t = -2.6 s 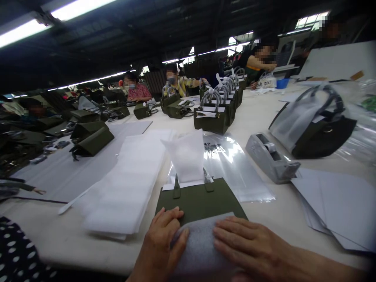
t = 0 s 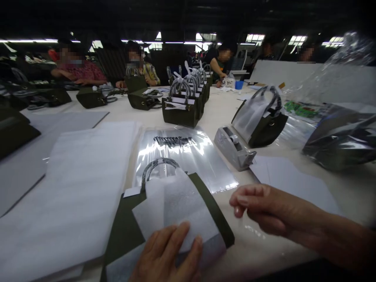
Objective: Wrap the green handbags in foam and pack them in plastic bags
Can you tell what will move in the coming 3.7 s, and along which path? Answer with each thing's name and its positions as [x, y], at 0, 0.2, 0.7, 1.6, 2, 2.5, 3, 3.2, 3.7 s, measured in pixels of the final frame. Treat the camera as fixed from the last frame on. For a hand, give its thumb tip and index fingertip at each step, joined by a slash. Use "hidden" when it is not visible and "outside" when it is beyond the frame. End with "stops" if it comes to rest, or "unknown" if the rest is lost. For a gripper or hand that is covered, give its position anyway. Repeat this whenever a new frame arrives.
olive green handbag: [167, 223] [157, 236] [155, 236] [168, 242] [162, 244] [162, 220] [171, 203] [177, 200] [171, 239]
white foam sheet: [173, 215] [167, 219] [171, 215] [168, 226] [167, 223] [170, 201] [180, 193] [173, 197] [164, 236]
piece of clear tape: [233, 207] [199, 236] [199, 232] hidden hidden hidden hidden hidden hidden
left hand: [190, 261]/[199, 245] [186, 257]/[199, 245] [184, 262]/[199, 240] outside [134, 199]/[158, 174] [149, 190]/[148, 183] [152, 178]/[150, 177] [150, 177]/[143, 186] [112, 252]/[117, 236]
right hand: [240, 199]/[238, 208] [204, 232]/[204, 252] [205, 228]/[201, 237] [132, 220]/[163, 171] [161, 200]/[158, 181] [166, 183]/[168, 176] [164, 195]/[158, 179] [143, 225]/[132, 205] [154, 218]/[136, 206]

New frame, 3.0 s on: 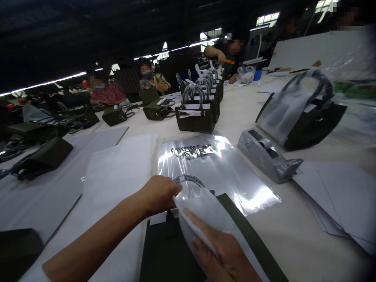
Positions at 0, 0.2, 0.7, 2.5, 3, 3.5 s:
olive green handbag: [203, 243] [203, 239] [216, 250] hidden hidden [221, 235]
white foam sheet: [211, 227] [197, 235] [209, 246] hidden hidden [219, 238]
piece of clear tape: hidden hidden hidden [287, 155] [307, 175] outside
left hand: [176, 202]/[173, 202] [173, 203]/[168, 213] outside unknown
right hand: [196, 242]/[184, 212] outside/[159, 253] outside/[164, 263] [290, 144]/[288, 148] [311, 173]/[317, 175] outside

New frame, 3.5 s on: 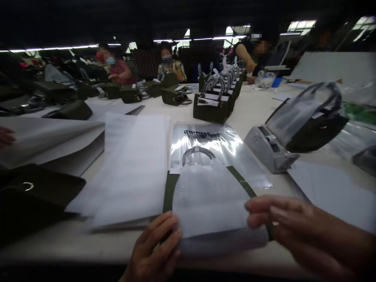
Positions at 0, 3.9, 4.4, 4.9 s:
olive green handbag: [214, 205] [258, 107] stops
white foam sheet: [211, 208] [252, 101] stops
olive green handbag: [211, 108] [208, 106] [214, 127] [232, 188]
right hand: [265, 207]/[250, 202] [221, 71]/[213, 75] unknown

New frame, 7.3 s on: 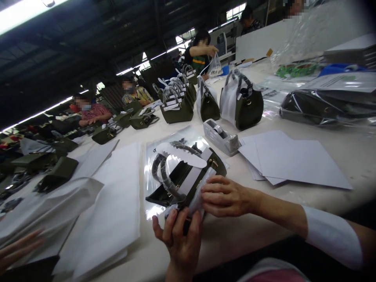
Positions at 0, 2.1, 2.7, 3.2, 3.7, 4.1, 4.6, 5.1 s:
piece of clear tape: hidden [232, 128] [235, 136] [237, 142] [196, 216] [193, 209] [195, 208] [204, 200]
right hand: [211, 209]/[207, 209] [233, 129]/[232, 130] unknown

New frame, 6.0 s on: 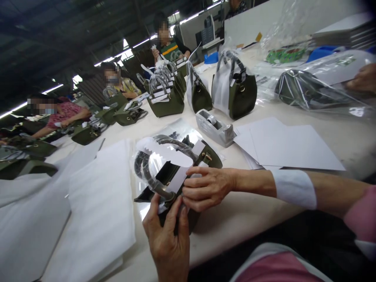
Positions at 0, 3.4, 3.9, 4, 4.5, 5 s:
olive green handbag: [176, 176] [102, 194] [102, 194] [102, 194] hidden hidden
white foam sheet: [100, 208] [100, 208] [179, 163] [177, 163] [170, 160] [157, 159]
left hand: [182, 211]/[178, 198] [191, 269]/[183, 250] unknown
right hand: [194, 205]/[187, 203] [135, 179]/[125, 161] [165, 129]/[167, 130] [162, 128]/[164, 129] [147, 127]/[149, 128] [92, 138]/[95, 136]

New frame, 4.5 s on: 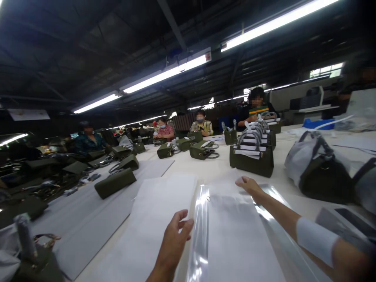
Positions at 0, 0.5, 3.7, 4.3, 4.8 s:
white foam sheet: [235, 231] [231, 237] hidden hidden outside
left hand: [193, 216]/[188, 211] [200, 183]/[199, 175] unknown
right hand: [235, 180]/[235, 181] [212, 189]/[206, 181] outside unknown

